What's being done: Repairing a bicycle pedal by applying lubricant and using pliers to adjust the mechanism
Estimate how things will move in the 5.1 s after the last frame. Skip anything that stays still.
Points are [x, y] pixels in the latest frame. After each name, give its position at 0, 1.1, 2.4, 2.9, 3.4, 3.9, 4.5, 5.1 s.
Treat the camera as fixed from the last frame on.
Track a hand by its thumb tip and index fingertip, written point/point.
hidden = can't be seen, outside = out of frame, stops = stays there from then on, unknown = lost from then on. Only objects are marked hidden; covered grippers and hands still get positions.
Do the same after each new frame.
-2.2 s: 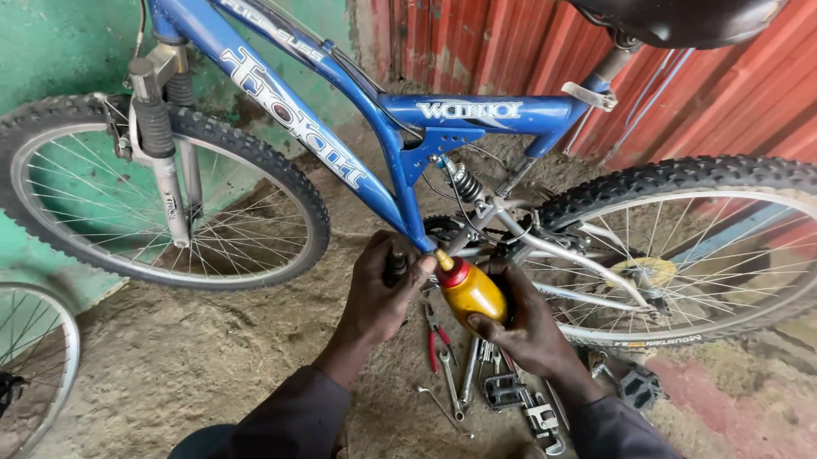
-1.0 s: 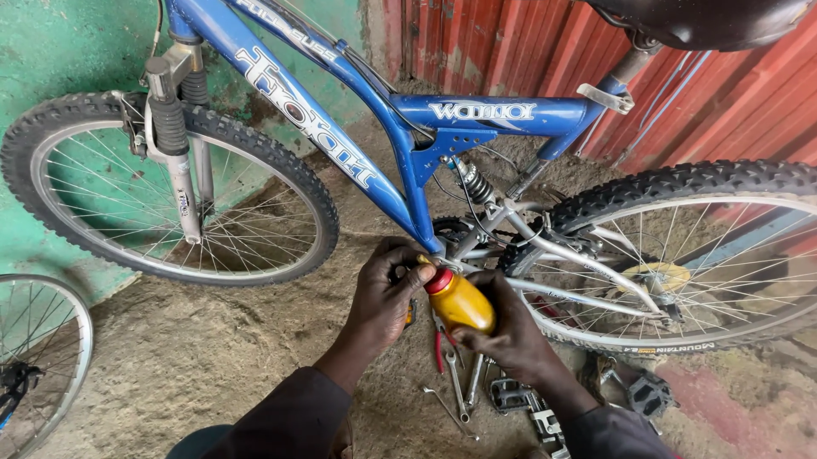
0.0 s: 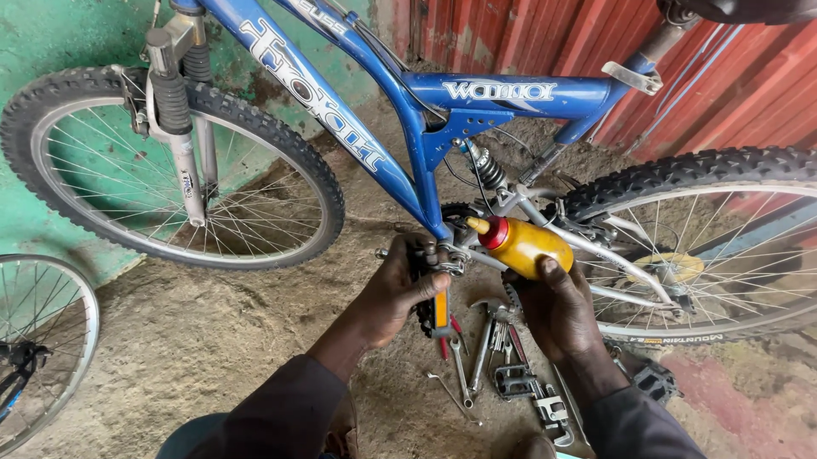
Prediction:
yellow oil bottle with red cap: [526, 247] [531, 251] [506, 235] [525, 240] [670, 345] outside outside outside
black pedal with orange reflectors: [433, 293] [437, 310] hidden hidden [522, 336] [548, 384] [542, 397] [517, 398]
left hand: [448, 274]/[426, 247] [421, 265]/[457, 242] [492, 284]/[482, 231] [528, 284]/[517, 228] [547, 336]/[533, 302] [557, 383]/[550, 378] [556, 388]/[536, 379] [487, 387]/[493, 374]
right hand: [542, 255]/[545, 242] [564, 247]/[541, 238] [522, 254]/[519, 219] [529, 271]/[539, 217] [649, 358]/[651, 325] outside [557, 418]/[568, 403] [539, 402]/[542, 398]

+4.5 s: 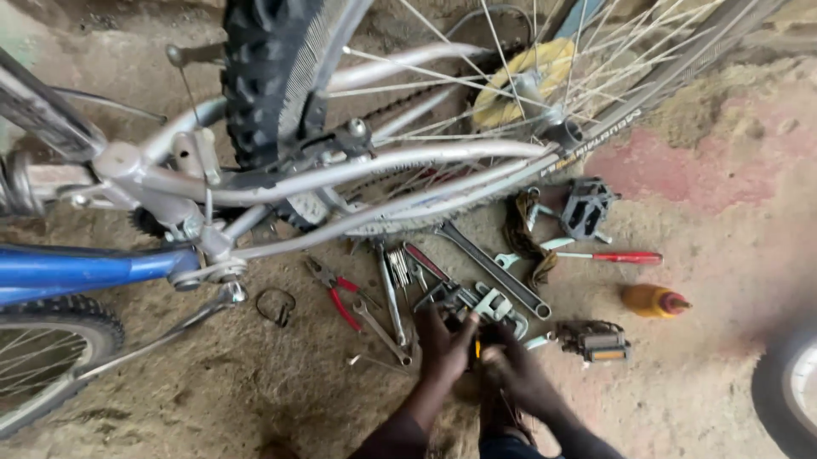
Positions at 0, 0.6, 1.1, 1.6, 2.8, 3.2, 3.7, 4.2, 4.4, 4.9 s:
black pedal with orange reflectors: [462, 334] [450, 324] [442, 327] [451, 321] [451, 322] [444, 323] [418, 334] [412, 347] [380, 352] outside
thin dark clamp ring: [274, 306] [274, 306] [274, 306] [271, 310] [307, 338] [307, 338] [307, 338] [307, 338] [307, 338] hidden
left hand: [472, 316]/[450, 310] [419, 324]/[419, 305] [432, 319]/[426, 311] [284, 324]/[280, 324] [447, 334]/[437, 314] [432, 324]/[424, 314] [397, 334]/[395, 332] [371, 334]/[369, 324] [329, 348]/[334, 326] unknown
right hand: [486, 355]/[495, 320] [467, 328]/[472, 314] [451, 325]/[466, 327] [448, 322]/[472, 322] [448, 347]/[459, 301] [446, 348]/[460, 304] [424, 351]/[442, 315] [421, 359]/[416, 338] [396, 370]/[384, 326] outside

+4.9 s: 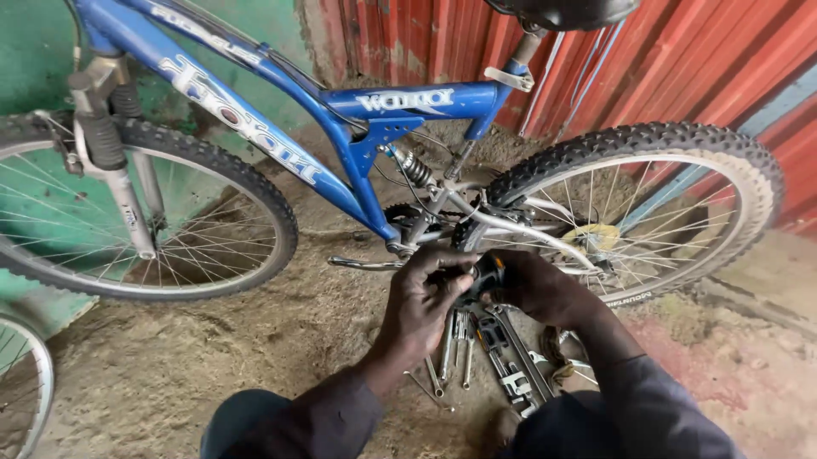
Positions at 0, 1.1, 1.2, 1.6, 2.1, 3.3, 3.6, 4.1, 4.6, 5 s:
black pedal with orange reflectors: [475, 277] [438, 272] [443, 271] [440, 270] [431, 268] [430, 283] [433, 286] [450, 332] [460, 339] [430, 329]
left hand: [474, 274]/[473, 255] [391, 259]/[385, 261] [398, 269]/[396, 268] [387, 261]/[390, 284] [404, 268]/[390, 264] [388, 256]/[387, 251] [394, 260]/[387, 255] [395, 252]/[408, 244] [405, 249]/[414, 244] [389, 245]/[399, 244]
right hand: [485, 293]/[472, 264] [453, 271]/[448, 237] [461, 260]/[450, 238] [461, 274]/[458, 242] [434, 278]/[427, 259] [431, 306]/[427, 268] [438, 303]/[426, 278] [478, 314]/[435, 339] [493, 326]/[441, 333] [475, 325]/[417, 356]

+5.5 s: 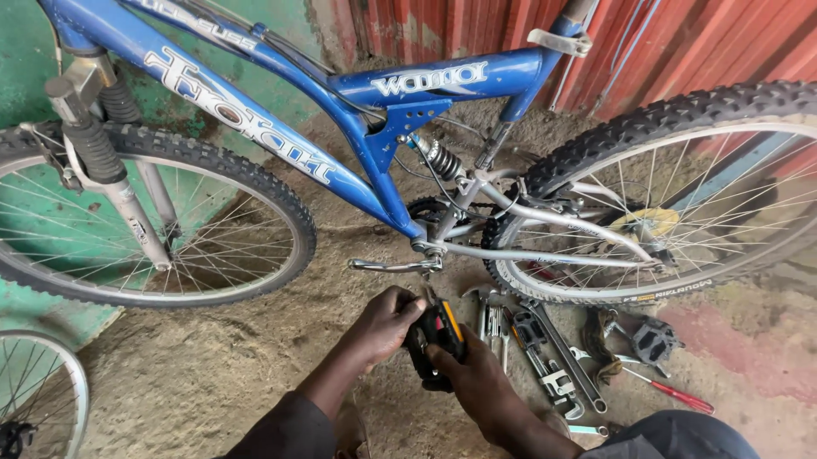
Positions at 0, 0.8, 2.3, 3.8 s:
black pedal with orange reflectors: [435, 342] [504, 288] [455, 322] [490, 301]
silver crank arm: [394, 266] [394, 264] [447, 257] [452, 249]
left hand: [430, 302]/[418, 311] [369, 265]/[368, 280] [454, 283]/[472, 288] [452, 274]/[466, 274]
right hand: [430, 345]/[428, 333] [508, 279]/[501, 275] [468, 377]/[479, 328] [569, 318]/[538, 301]

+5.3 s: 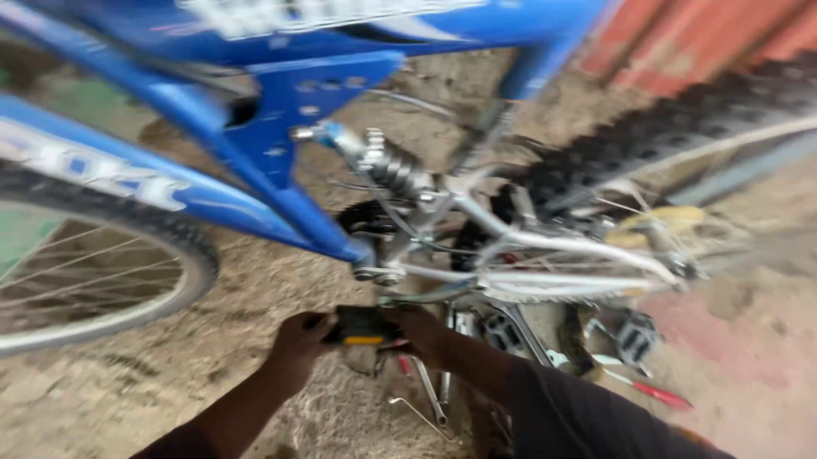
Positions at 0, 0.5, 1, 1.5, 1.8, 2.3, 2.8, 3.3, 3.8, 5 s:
black pedal with orange reflectors: [364, 328] [379, 287] [400, 332] [431, 352] [452, 350] [452, 346] hidden hidden hidden hidden
left hand: [332, 317]/[330, 321] [363, 280]/[364, 281] [368, 311]/[365, 328] [444, 286]/[443, 291] [456, 277]/[457, 278] [423, 297]/[425, 292] [311, 380]/[323, 342] [313, 362]/[304, 340] [300, 370]/[316, 343] [302, 360]/[314, 339]
right hand: [378, 314]/[371, 321] [349, 287]/[352, 283] [405, 318]/[412, 313] [436, 335]/[434, 330] [456, 341]/[447, 339] [454, 342]/[453, 329] [375, 376]/[372, 351] [328, 392]/[333, 340] [343, 348]/[329, 329] [349, 361]/[319, 354]

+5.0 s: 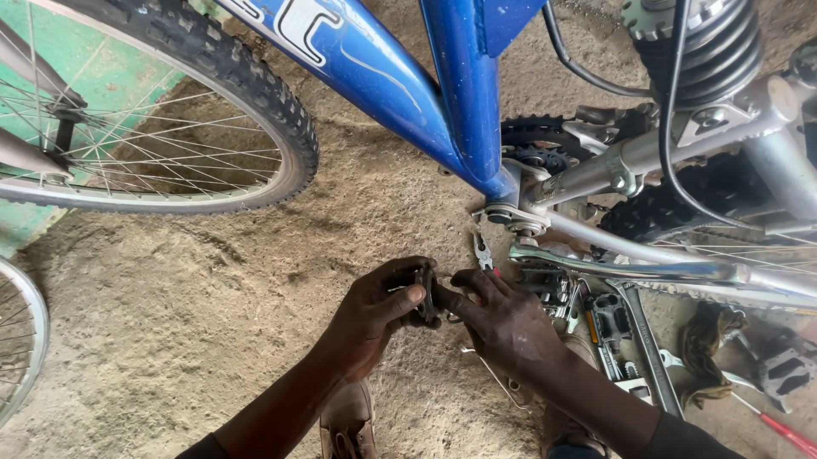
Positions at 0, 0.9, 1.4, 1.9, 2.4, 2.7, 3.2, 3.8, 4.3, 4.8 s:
small toothed sprocket: [426, 293] [435, 295] [432, 309] [433, 320] [431, 316] [433, 309] [434, 299] [438, 287] [325, 297] [274, 302]
left hand: [420, 288]/[431, 266] [437, 322]/[432, 286] [409, 302]/[449, 274] [408, 296]/[443, 285] [403, 316]/[444, 293] [417, 321]/[437, 280] [431, 329]/[436, 278] [432, 319]/[430, 268] [321, 309]/[326, 303] [390, 294]/[390, 291]
right hand: [465, 301]/[435, 285] [467, 315]/[441, 303] [444, 333]/[438, 306] [450, 333]/[438, 314] [451, 318]/[437, 305] [453, 314]/[438, 304] [455, 321]/[445, 302] [474, 317]/[453, 299] [512, 301]/[522, 284] [536, 303]/[539, 275]

